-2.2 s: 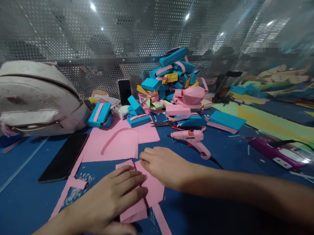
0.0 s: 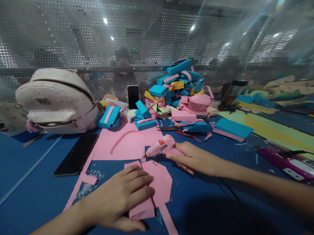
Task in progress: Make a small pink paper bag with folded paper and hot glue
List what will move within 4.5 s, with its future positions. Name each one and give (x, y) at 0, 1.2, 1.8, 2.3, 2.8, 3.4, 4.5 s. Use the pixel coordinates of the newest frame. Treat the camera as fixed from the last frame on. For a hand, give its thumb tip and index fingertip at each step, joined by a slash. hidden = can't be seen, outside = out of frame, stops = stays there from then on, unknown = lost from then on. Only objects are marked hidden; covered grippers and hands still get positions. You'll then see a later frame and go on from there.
pink hot glue gun: (165, 146) (166, 147) (167, 150) (186, 131) (199, 137) (202, 140) (202, 140)
right hand: (165, 155)/(179, 164) (166, 156)/(170, 163) (170, 157)/(178, 166) (185, 140)/(190, 147) (198, 145)/(197, 145) (161, 165)/(151, 150) (149, 168)/(140, 163)

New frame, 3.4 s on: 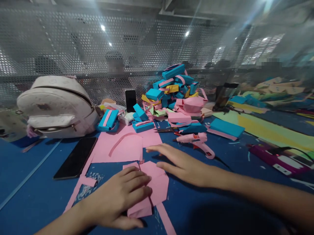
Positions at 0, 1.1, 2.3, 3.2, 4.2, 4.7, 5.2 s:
long translucent glue stick: (30, 174) (30, 174) (30, 174) (30, 174) (30, 174) (25, 182) outside
left hand: (146, 230)/(154, 192) (148, 225)/(156, 190) (148, 226)/(156, 191) (147, 227)/(155, 191) outside/(154, 195) outside/(160, 211) outside/(157, 196)
right hand: (157, 164)/(147, 151) (146, 168)/(138, 164) (145, 165)/(143, 166) (148, 163)/(144, 167) (106, 178)/(97, 179) outside/(8, 197) outside/(48, 157)

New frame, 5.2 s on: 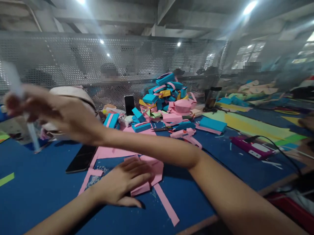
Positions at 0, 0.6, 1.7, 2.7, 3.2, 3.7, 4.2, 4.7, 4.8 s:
pink hot glue gun: (186, 134) (186, 134) (181, 127) (166, 125) (168, 125) (170, 126) (168, 125) (166, 125) (165, 123)
long translucent glue stick: (22, 104) (192, 77) (205, 141) (227, 131) (243, 132) (249, 127) (256, 122) (248, 116) (234, 111)
left hand: (143, 210)/(154, 176) (143, 216)/(159, 176) (201, 165)/(196, 160) (183, 142)/(183, 144) (188, 144)/(186, 145) (189, 146)/(188, 149) (189, 146)/(187, 149) (186, 143)/(185, 147) (186, 142)/(186, 146)
right hand: (38, 139)/(75, 143) (213, 76)/(202, 72) (191, 138)/(193, 140) (215, 119)/(205, 129) (206, 124)/(199, 126) unknown

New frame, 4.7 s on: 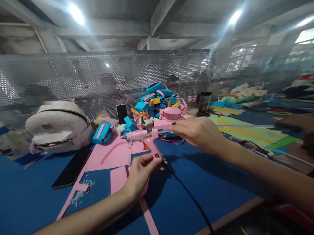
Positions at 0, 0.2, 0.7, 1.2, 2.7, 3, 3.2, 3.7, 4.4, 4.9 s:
pink hot glue gun: (147, 136) (147, 135) (139, 129) (150, 137) (158, 144) (159, 145) stops
long translucent glue stick: (221, 127) (209, 122) (181, 113) (205, 131) (192, 132) (194, 135) (190, 136) stops
pink paper strip: (148, 216) (148, 216) (148, 216) (148, 216) (148, 216) (148, 216) (148, 216) (148, 216) (148, 213) (146, 206)
left hand: (165, 156)/(167, 159) (165, 154)/(167, 157) (156, 143)/(159, 147) (165, 159)/(165, 151) unknown
right hand: (174, 130)/(169, 128) (171, 126)/(168, 127) (163, 142)/(159, 139) (151, 148)/(150, 153) (160, 147)/(163, 149) (162, 149)/(166, 150) (162, 157)/(163, 154) outside (157, 232)/(157, 231) (151, 233)/(153, 222)

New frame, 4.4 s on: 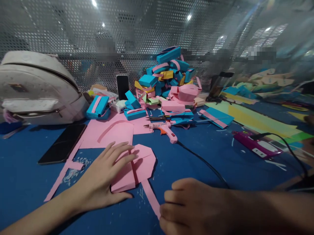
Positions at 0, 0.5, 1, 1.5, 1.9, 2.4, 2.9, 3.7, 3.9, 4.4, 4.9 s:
pink hot glue gun: (163, 129) (163, 129) (163, 129) (163, 129) (163, 129) (163, 129) (163, 129) (164, 133) (164, 133) (171, 125) (171, 125)
folded pink paper bag: (133, 167) (132, 165) (139, 178) (140, 178) (142, 170) (143, 165) (141, 171) (135, 177) (135, 177) (134, 178) (132, 171)
long translucent glue stick: (200, 121) (200, 121) (200, 121) (200, 121) (200, 121) (200, 121) (200, 121) (202, 122) (203, 122) (205, 118) (213, 111)
pink paper strip: (151, 198) (149, 191) (148, 192) (149, 194) (149, 193) (149, 192) stops
left hand: (132, 194)/(138, 156) (129, 178)/(134, 157) (139, 195)/(145, 174) (138, 195)/(147, 172) (138, 195)/(147, 170) (140, 194)/(147, 169) (136, 189)/(145, 168) (132, 189)/(141, 171) (132, 189)/(141, 173) (131, 192)/(140, 176) (131, 184)/(132, 164)
right hand: (167, 227)/(165, 222) (161, 230)/(160, 211) (149, 190)/(151, 189) (148, 187)/(148, 186) (156, 206)/(161, 204) (158, 202)/(160, 202) (173, 132)/(178, 136) (171, 131)/(172, 134) (166, 134)/(175, 140) (171, 134)/(176, 138) (173, 139)/(170, 140)

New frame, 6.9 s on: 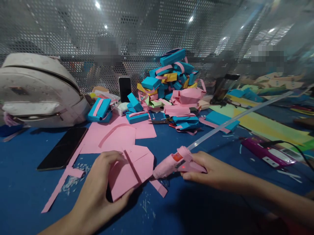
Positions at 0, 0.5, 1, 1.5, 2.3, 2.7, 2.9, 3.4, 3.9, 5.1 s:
pink hot glue gun: (178, 162) (176, 159) (180, 141) (184, 133) (187, 138) stops
folded pink paper bag: (132, 171) (133, 172) (133, 172) (133, 172) (133, 172) (133, 172) (133, 172) (135, 176) stops
long translucent glue stick: (235, 118) (223, 119) (233, 113) (239, 117) (247, 133) stops
pink paper strip: (158, 187) (158, 187) (158, 187) (158, 187) (158, 187) (158, 190) (158, 189) (149, 191) (149, 188) (148, 188)
left hand: (126, 181)/(125, 159) (128, 183)/(127, 161) (126, 183)/(126, 161) (127, 183)/(127, 161) (127, 183)/(127, 161) (128, 183)/(128, 161) (127, 183)/(128, 161) (130, 187)/(129, 164) stops
right hand: (181, 173)/(180, 168) (178, 171)/(176, 167) (181, 151)/(190, 159) (184, 141)/(183, 142) (202, 162)/(199, 150) (167, 195)/(166, 191) (165, 196)/(164, 197) (152, 184)/(153, 188) (154, 181)/(154, 184) (147, 189)/(149, 185)

